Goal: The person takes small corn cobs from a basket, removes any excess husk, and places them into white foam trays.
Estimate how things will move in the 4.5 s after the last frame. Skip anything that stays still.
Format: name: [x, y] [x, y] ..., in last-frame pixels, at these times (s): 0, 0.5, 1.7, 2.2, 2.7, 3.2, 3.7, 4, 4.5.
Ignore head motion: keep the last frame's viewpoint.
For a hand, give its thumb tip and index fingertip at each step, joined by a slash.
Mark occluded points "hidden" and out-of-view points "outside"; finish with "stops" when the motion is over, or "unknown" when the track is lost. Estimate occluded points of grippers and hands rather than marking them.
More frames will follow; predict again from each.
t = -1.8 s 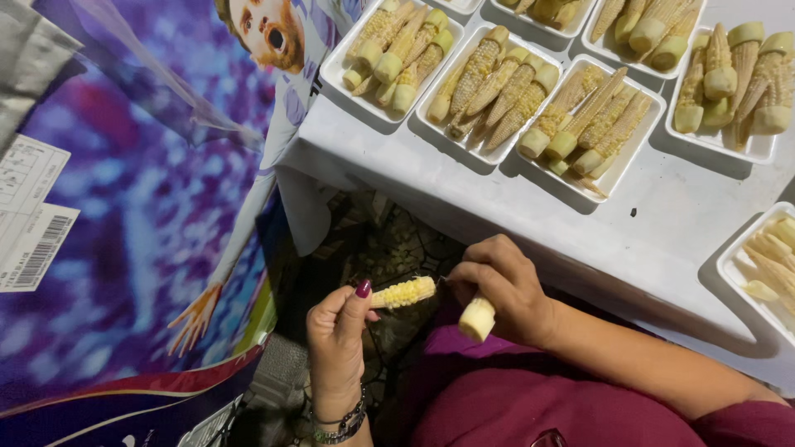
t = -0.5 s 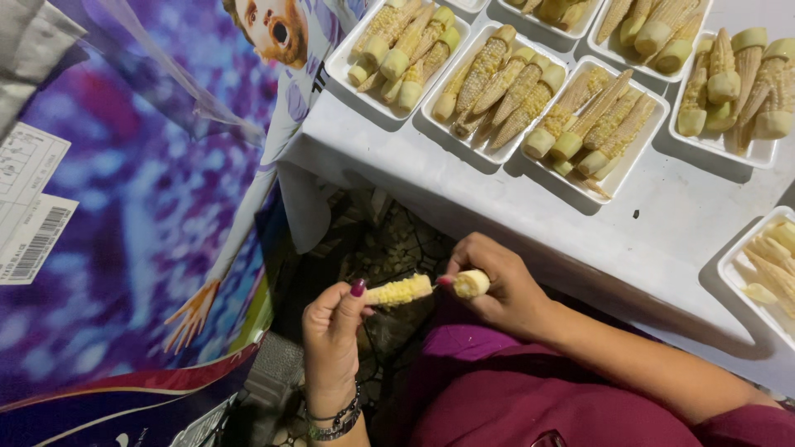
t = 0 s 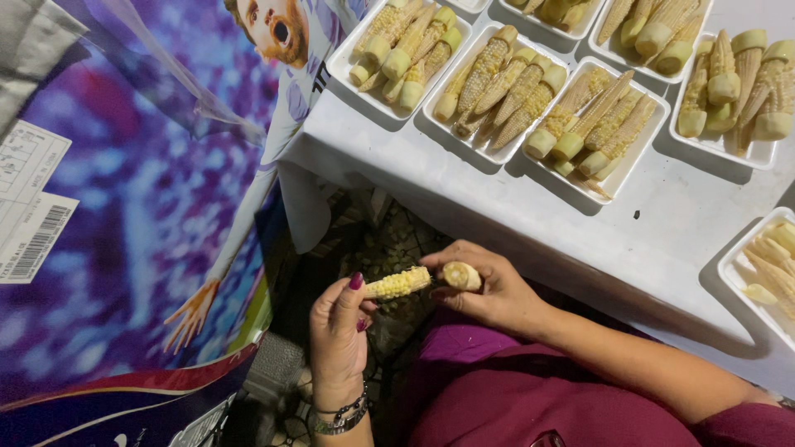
bumpy yellow baby corn cob with broken end: [396, 284] [391, 280] [397, 279] [493, 286] [596, 294] outside outside outside outside
smooth baby corn cob with pale base: [460, 276] [479, 266] [471, 265] [450, 321] outside outside outside outside outside
right hand: [435, 299]/[424, 266] [453, 272]/[439, 256] [443, 284]/[449, 287] [491, 334]/[491, 317] outside outside outside outside outside

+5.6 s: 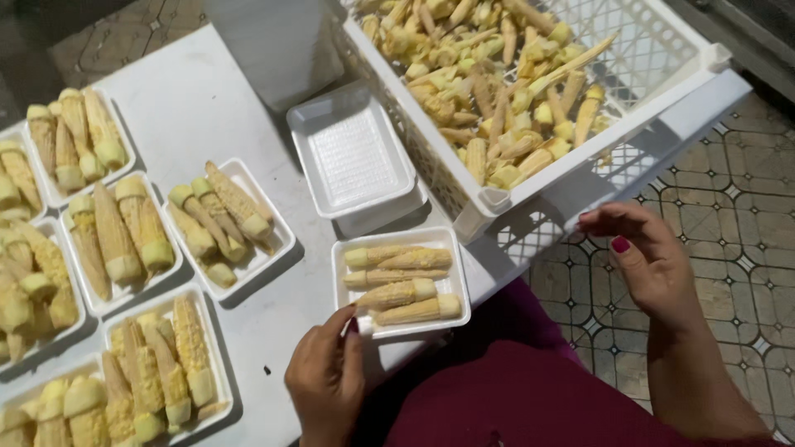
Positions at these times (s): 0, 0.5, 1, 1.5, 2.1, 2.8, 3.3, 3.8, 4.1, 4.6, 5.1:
slim baby corn cob with yellow base: hidden hidden [492, 110] [495, 118] [524, 129] [449, 230] [416, 274] stops
large pale baby corn cob: [537, 161] [537, 161] [537, 161] [537, 161] [537, 161] [537, 161] [537, 161] [537, 161] [537, 162] [536, 162] [545, 133]
left hand: [350, 331]/[351, 311] [324, 330]/[325, 316] [324, 328]/[329, 314] [323, 331]/[326, 316] [328, 333]/[331, 319] [332, 334]/[333, 321] [329, 334]/[332, 321] [320, 331]/[322, 320] [324, 331]/[326, 321] [325, 334]/[326, 319] [331, 333]/[333, 320]
right hand: [614, 241]/[602, 210] [530, 70]/[516, 10] [496, 99]/[503, 95] [506, 103]/[502, 103] [577, 103]/[562, 82] [409, 293]/[382, 271] [400, 401]/[408, 363] unknown

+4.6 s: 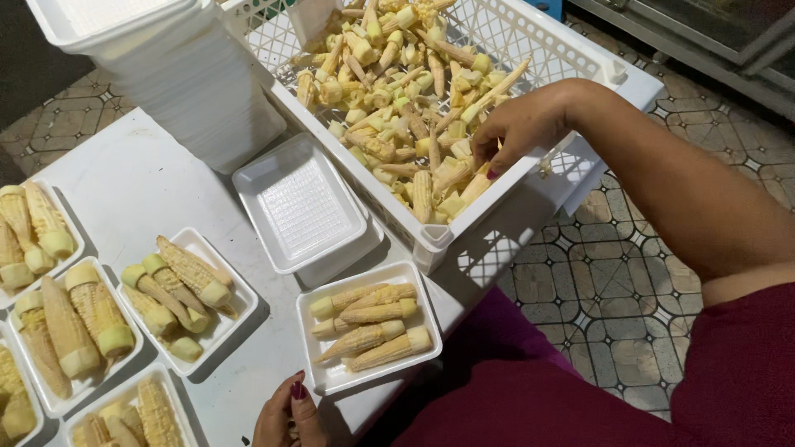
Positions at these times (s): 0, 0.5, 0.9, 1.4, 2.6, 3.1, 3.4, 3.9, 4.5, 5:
large pale baby corn cob: [478, 184] [476, 159] [493, 133] [397, 363] [405, 384] [411, 396] [384, 379] [316, 357] [367, 300] [340, 331]
pale yellow husk piece: hidden hidden hidden [414, 319] hidden [452, 357] [480, 352] hidden hidden hidden
left hand: [298, 389]/[299, 372] [299, 389]/[302, 375] [301, 393]/[301, 377] [384, 416]/[386, 398] [385, 414]/[394, 425] [380, 425]/[394, 434] [361, 421]/[373, 418] [292, 405]/[295, 387] [335, 316]/[340, 307] [300, 359]/[307, 344]
right hand: [493, 176]/[490, 174] [498, 141]/[471, 131] [552, 130]/[536, 97] [430, 331]/[404, 306] [438, 350]/[420, 348] [436, 328]/[432, 338] [471, 331]/[462, 339] [575, 288]/[563, 284] [564, 301]/[552, 285] [449, 330]/[432, 309]

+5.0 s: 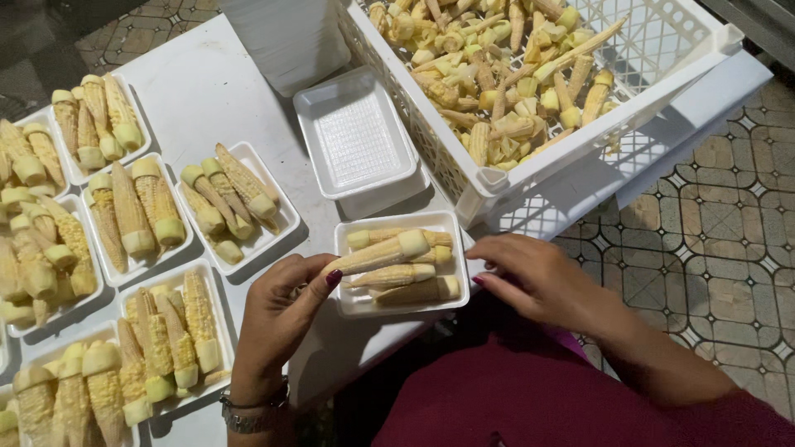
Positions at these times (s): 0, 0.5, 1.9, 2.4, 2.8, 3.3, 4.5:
large pale baby corn cob: [379, 253] [367, 246] [407, 220] [403, 215] stops
left hand: [335, 275]/[342, 264] [327, 263]/[334, 253] [363, 236]/[374, 216] [368, 234]/[376, 211] [355, 235]/[368, 205] [332, 219]/[345, 186] [381, 226]/[363, 186]
right hand: [482, 280]/[468, 256] [439, 267]/[432, 245] [444, 262]/[427, 247] [463, 262]/[449, 240] [534, 236]/[524, 217] [568, 40]/[562, 36] [498, 108]/[499, 83]

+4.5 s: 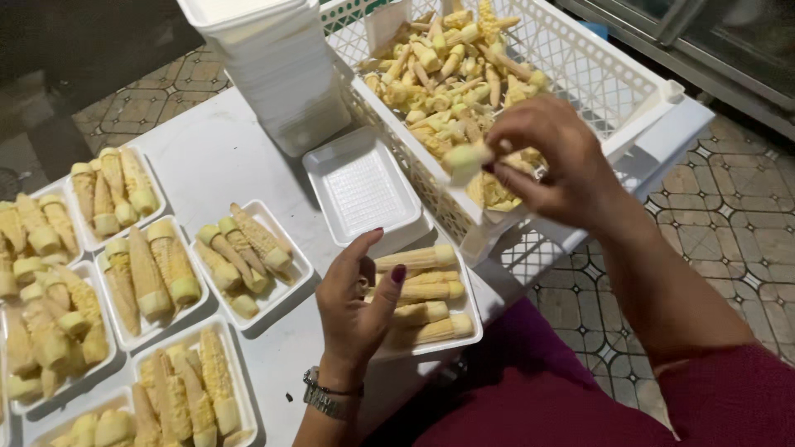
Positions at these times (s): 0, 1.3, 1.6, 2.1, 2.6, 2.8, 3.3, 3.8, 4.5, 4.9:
thin baby corn cob with green base: [470, 156] [395, 275] [410, 273] stops
left hand: [397, 269]/[378, 234] [350, 246]/[368, 238] [349, 245]/[365, 237] [381, 262]/[402, 262] [369, 273]/[378, 298] [341, 262]/[356, 266] [338, 263]/[343, 245] [334, 266]/[339, 252] [331, 265]/[337, 250] [332, 251]/[337, 229]
right hand: [490, 160]/[490, 140] [409, 286]/[402, 274] [403, 330]/[399, 314] [409, 327]/[403, 324] [468, 190]/[452, 178] [514, 44]/[507, 35] [505, 64]/[500, 78] [496, 90]/[483, 94] [479, 58]/[482, 61] [447, 50]/[448, 57]

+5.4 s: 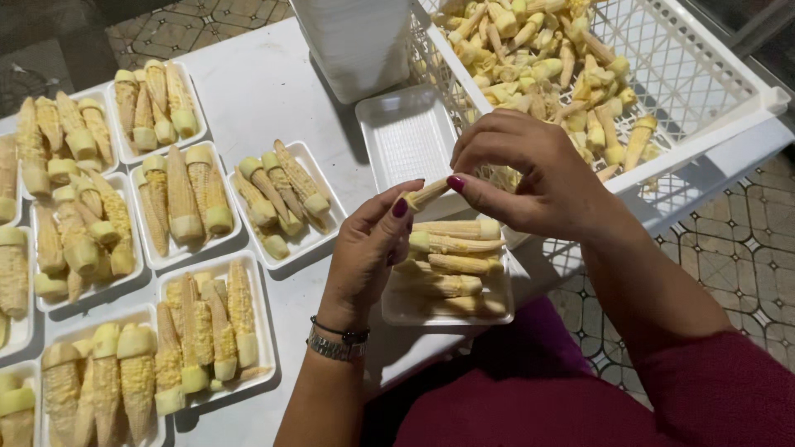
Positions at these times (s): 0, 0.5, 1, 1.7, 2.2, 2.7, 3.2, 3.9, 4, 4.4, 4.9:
small baby corn cob with green base: [429, 192] [444, 212] [473, 227] [449, 272] stops
pale green husk ring: hidden [415, 220] [395, 208] [376, 225] [362, 236] [362, 237] [362, 237] [364, 237] [365, 237] [363, 240] hidden
slender tan baby corn cob: hidden hidden [554, 121] [554, 121] [554, 121] [547, 129] [582, 63] [441, 291] [441, 292] [448, 297] [459, 295]
left hand: [406, 208]/[419, 182] [405, 209]/[424, 207] [381, 192]/[397, 194] [365, 187]/[377, 197] [338, 182]/[351, 221] [351, 188]/[356, 211] [349, 188]/[356, 211] [352, 188]/[361, 205] [352, 188]/[361, 205] [355, 188]/[362, 210] [362, 224]/[374, 229]
right hand: [455, 182]/[457, 179] [477, 209]/[477, 197] [505, 245]/[505, 237] [489, 280]/[481, 261] [633, 117]/[623, 102] [558, 119]/[558, 124] [625, 53]/[626, 47] [488, 306]/[479, 297] [482, 308]/[475, 300] [488, 311]/[479, 296] [535, 290]/[530, 266]

